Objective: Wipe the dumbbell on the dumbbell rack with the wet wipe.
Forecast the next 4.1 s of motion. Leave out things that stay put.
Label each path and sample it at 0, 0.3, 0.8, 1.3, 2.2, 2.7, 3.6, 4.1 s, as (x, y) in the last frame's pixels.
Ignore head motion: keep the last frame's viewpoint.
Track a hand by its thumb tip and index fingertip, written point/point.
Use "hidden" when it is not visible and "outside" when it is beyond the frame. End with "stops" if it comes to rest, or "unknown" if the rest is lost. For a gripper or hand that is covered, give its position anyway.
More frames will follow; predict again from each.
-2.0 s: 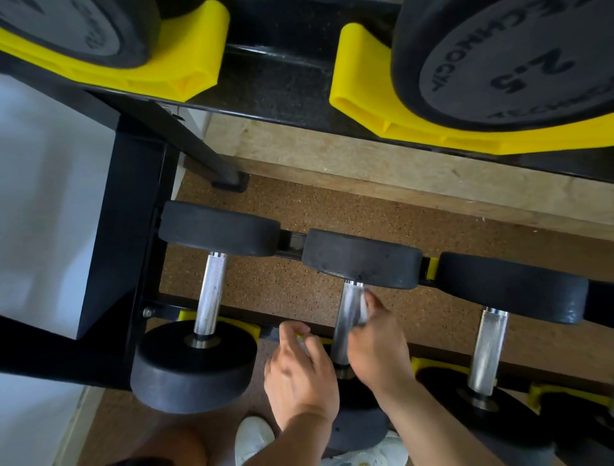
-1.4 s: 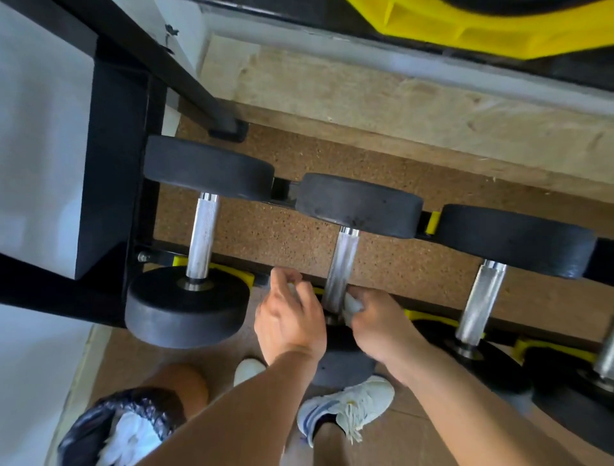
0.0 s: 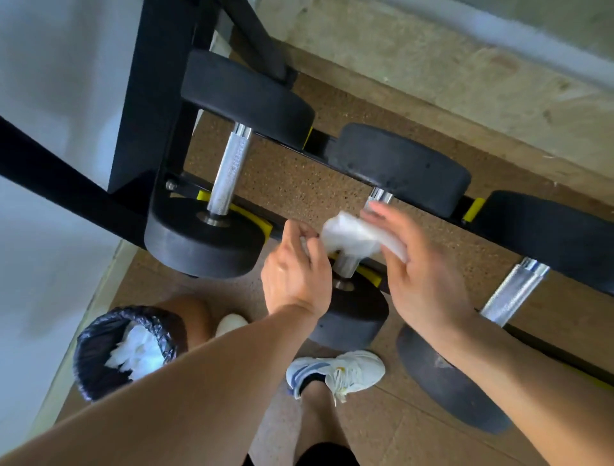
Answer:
white wet wipe: (355, 235) (353, 217) (264, 265) (176, 212) (205, 128) (173, 174) (200, 182) (189, 188)
crumpled white wet wipe: (306, 246) (304, 243) (225, 263) (123, 213) (137, 176) (138, 182) (146, 181) (146, 182)
left hand: (304, 236)/(313, 237) (305, 233)/(314, 234) (248, 224)/(254, 248) (143, 164)/(151, 168) (159, 178)/(142, 154) (126, 181)/(152, 185) (136, 178)/(159, 188) (141, 178)/(159, 191)
right hand: (383, 245)/(370, 203) (372, 235)/(344, 223) (265, 238)/(270, 247) (187, 196)/(216, 192) (230, 159)/(205, 125) (191, 171)/(179, 171) (222, 203)/(202, 202) (212, 211)/(200, 212)

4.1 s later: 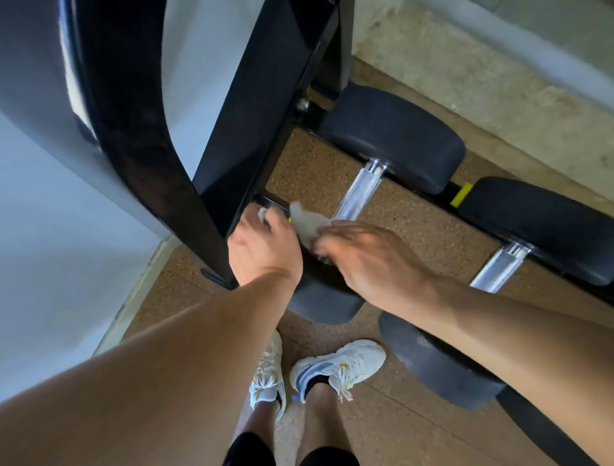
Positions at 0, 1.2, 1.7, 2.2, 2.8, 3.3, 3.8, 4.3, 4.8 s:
white wet wipe: (308, 224) hidden (363, 173) (374, 184) (375, 182) (374, 186) (335, 203) (355, 205) (326, 212)

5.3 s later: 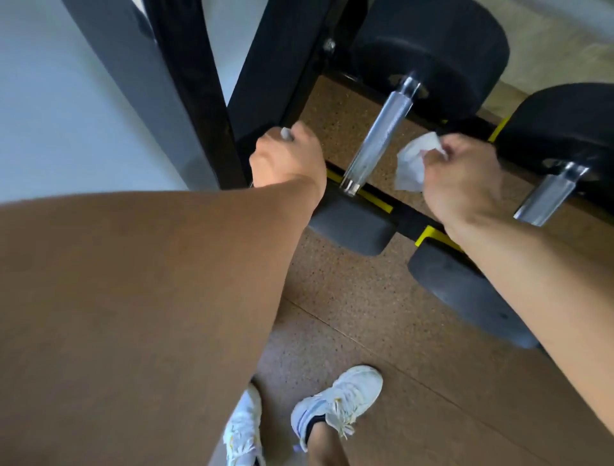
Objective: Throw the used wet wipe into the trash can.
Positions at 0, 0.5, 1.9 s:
white wet wipe: (416, 160) (339, 247) (165, 350)
crumpled white wet wipe: (286, 134) (243, 277) hidden
left hand: (284, 127)/(294, 146) (234, 261)/(246, 256) (119, 432)/(124, 418)
right hand: (433, 146)/(422, 150) (352, 237)/(343, 229) (158, 372)/(187, 344)

